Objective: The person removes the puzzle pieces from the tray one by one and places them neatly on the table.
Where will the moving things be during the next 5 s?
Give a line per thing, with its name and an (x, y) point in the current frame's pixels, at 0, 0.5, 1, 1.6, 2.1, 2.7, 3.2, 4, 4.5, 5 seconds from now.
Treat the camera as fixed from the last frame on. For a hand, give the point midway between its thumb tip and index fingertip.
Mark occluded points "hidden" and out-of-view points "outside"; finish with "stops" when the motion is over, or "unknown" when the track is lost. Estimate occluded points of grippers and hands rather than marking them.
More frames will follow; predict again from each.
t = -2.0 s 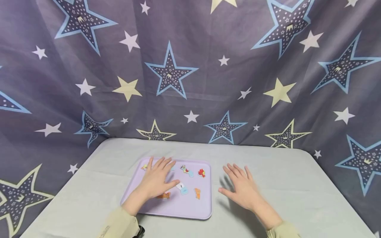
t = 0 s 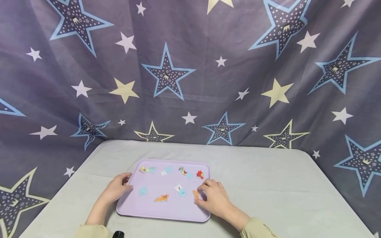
small orange puzzle piece: (196, 195) (196, 195) (196, 195) (195, 196) (199, 194) (210, 186) (221, 179) (230, 174) stops
right hand: (193, 195) (193, 195) (194, 195) (193, 196) (196, 194) (206, 185) (216, 178) (226, 173) stops

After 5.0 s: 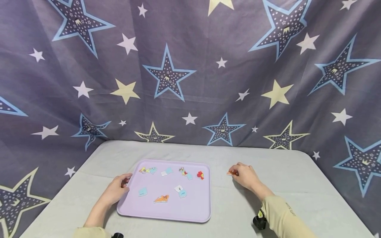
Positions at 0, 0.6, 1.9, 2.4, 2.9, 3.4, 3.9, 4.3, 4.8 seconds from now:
right hand: (227, 173) (227, 173) (201, 176) (188, 183) (181, 189) stops

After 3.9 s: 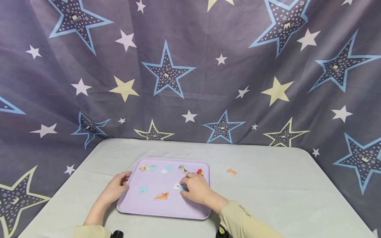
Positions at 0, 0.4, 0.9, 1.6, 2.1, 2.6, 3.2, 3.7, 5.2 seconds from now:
white and blue puzzle piece: (180, 188) (180, 188) (180, 188) (183, 188) (189, 183) (200, 175) (222, 173) (236, 171) (247, 172)
right hand: (177, 188) (179, 188) (179, 188) (181, 187) (186, 183) (197, 175) (218, 172) (233, 171) (244, 171)

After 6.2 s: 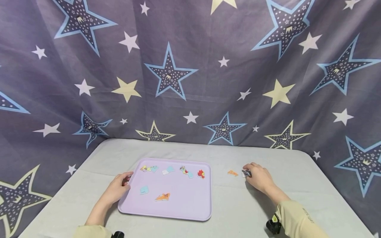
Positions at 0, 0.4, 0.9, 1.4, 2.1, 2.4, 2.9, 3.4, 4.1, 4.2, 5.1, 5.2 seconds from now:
orange triangular puzzle piece: (163, 198) (163, 198) (163, 198) (163, 198) (163, 198) (162, 197) (163, 197) (164, 197) (165, 199) (165, 198) (178, 189) (180, 187)
right hand: (242, 172) (223, 171) (197, 178) (179, 187) (162, 195) (160, 196) (160, 197) (161, 197) (162, 198) (163, 198) (175, 188) (178, 186)

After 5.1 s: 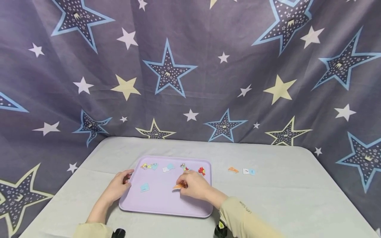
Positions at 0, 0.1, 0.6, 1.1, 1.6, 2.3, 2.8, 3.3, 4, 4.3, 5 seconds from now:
orange triangular puzzle piece: (179, 186) (181, 185) (193, 176) (205, 170) (221, 168) (238, 167) (250, 167) (257, 170) (262, 173) stops
right hand: (176, 185) (179, 184) (190, 175) (201, 171) (216, 168) (233, 167) (245, 166) (252, 170) (258, 173) (259, 173) (256, 171)

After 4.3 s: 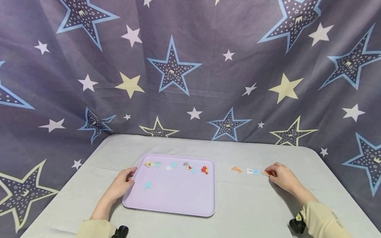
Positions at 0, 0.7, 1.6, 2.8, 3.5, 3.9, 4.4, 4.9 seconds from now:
right hand: (263, 173) (259, 171) (228, 166) (186, 172) (160, 186) (149, 189) (144, 187) (144, 187)

